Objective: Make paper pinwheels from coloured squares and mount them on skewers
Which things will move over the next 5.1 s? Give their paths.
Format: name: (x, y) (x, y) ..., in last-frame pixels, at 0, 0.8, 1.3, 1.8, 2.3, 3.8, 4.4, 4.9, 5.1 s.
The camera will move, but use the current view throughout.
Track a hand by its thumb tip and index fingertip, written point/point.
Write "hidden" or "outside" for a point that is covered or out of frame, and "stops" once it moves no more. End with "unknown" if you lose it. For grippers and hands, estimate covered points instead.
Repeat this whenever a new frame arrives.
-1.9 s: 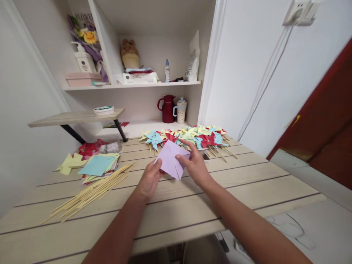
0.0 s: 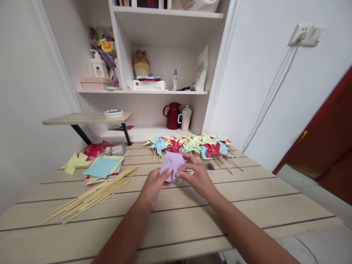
lilac paper square for pinwheel: (172, 166) (171, 162) (176, 165) (180, 166) (180, 165) (179, 167) (181, 167) (178, 167) (176, 168)
left hand: (174, 169)/(176, 173) (173, 169)/(171, 167) (175, 172)/(173, 172) (174, 168)/(173, 165) (178, 171)/(177, 169) (176, 171)/(176, 175) (178, 173)/(174, 166) (179, 170)/(175, 164) (176, 169)/(174, 167)
right hand: (176, 173)/(179, 174) (177, 170)/(180, 165) (182, 167)/(186, 147) (181, 167)/(181, 167) (181, 165)/(178, 163) (184, 160)/(177, 168) (182, 165)/(178, 165) (179, 164)/(175, 164) (181, 162)/(175, 165)

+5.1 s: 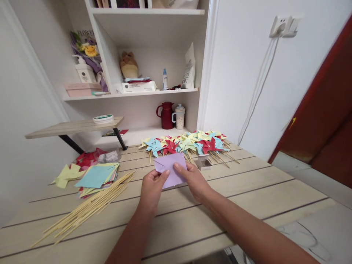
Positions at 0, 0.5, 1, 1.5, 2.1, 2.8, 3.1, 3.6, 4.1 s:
lilac paper square for pinwheel: (171, 169) (173, 173) (173, 173) (172, 176) (173, 173) (172, 175) (172, 175) (163, 171) (163, 169)
left hand: (172, 171)/(170, 169) (175, 173)/(173, 171) (171, 171)/(172, 168) (172, 173)/(173, 172) (165, 166)/(172, 168) (170, 171)/(171, 171) (170, 172)/(171, 171) (161, 169)/(162, 168) (162, 170)/(163, 169)
right hand: (176, 163)/(171, 167) (175, 165)/(173, 167) (172, 168)/(174, 169) (172, 170)/(174, 169) (173, 169)/(173, 167) (172, 170)/(173, 170) (171, 170)/(173, 170) (174, 174)/(170, 161) (170, 178)/(169, 178)

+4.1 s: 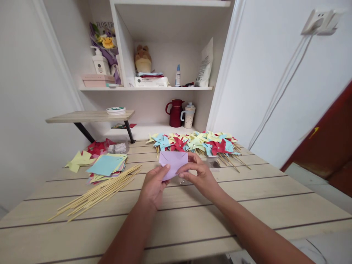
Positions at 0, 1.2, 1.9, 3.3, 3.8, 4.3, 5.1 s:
lilac paper square for pinwheel: (173, 164) (172, 165) (176, 164) (183, 169) (189, 161) (183, 165) (173, 166)
left hand: (172, 165)/(172, 165) (171, 164)/(172, 163) (179, 166)/(176, 168) (180, 172)/(182, 173) (172, 160)/(162, 151) (185, 170)/(180, 164) (171, 164)/(171, 163)
right hand: (179, 174)/(178, 174) (181, 174)/(178, 173) (180, 172)/(181, 174) (181, 171)/(181, 170) (190, 160)/(188, 159) (185, 166)/(183, 165) (183, 172)/(179, 167)

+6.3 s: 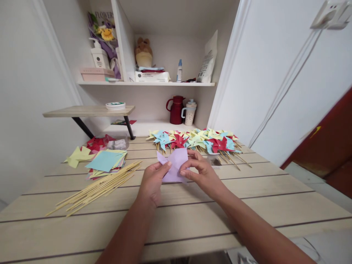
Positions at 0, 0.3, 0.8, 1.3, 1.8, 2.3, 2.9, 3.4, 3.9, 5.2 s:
lilac paper square for pinwheel: (174, 165) (174, 165) (175, 164) (177, 165) (178, 165) (178, 165) (182, 169) (181, 166) (182, 162) (177, 164)
left hand: (175, 163)/(175, 162) (174, 161)/(173, 161) (176, 162)/(175, 161) (180, 164)/(178, 162) (181, 167)/(179, 164) (177, 166)/(177, 164) (178, 168)/(182, 168) (171, 158)/(165, 146) (182, 165)/(178, 162) (177, 162)/(175, 161)
right hand: (180, 172)/(181, 173) (186, 166)/(183, 164) (180, 176)/(180, 175) (180, 171)/(183, 174) (180, 169)/(185, 174) (186, 163)/(187, 159) (183, 168)/(182, 169) (183, 165)/(185, 167) (184, 161)/(186, 164) (184, 162)/(185, 159)

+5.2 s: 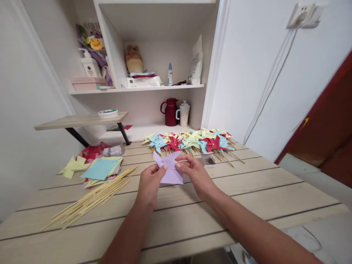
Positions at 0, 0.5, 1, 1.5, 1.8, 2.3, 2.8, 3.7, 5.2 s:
left hand: (170, 165)/(169, 164) (164, 166)/(166, 164) (169, 167)/(170, 165) (171, 170)/(170, 172) (171, 171)/(171, 172) (175, 172)/(174, 174) (174, 171)/(173, 171) (171, 167)/(170, 169) (167, 167)/(167, 166)
right hand: (176, 164)/(178, 162) (174, 174)/(171, 173) (172, 174)/(175, 176) (172, 175)/(176, 178) (173, 177)/(177, 179) (176, 179)/(179, 181) (173, 174)/(180, 179) (176, 167)/(172, 168) (176, 164)/(179, 164)

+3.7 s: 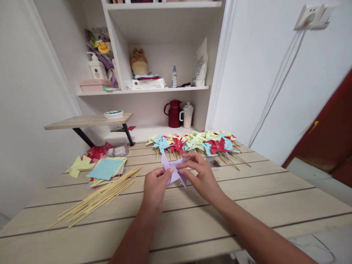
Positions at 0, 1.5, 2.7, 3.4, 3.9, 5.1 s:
right hand: (181, 169)/(178, 170) (182, 166)/(184, 165) (178, 168)/(179, 169) (182, 169)/(182, 173) (181, 170)/(181, 174) (179, 170)/(186, 174)

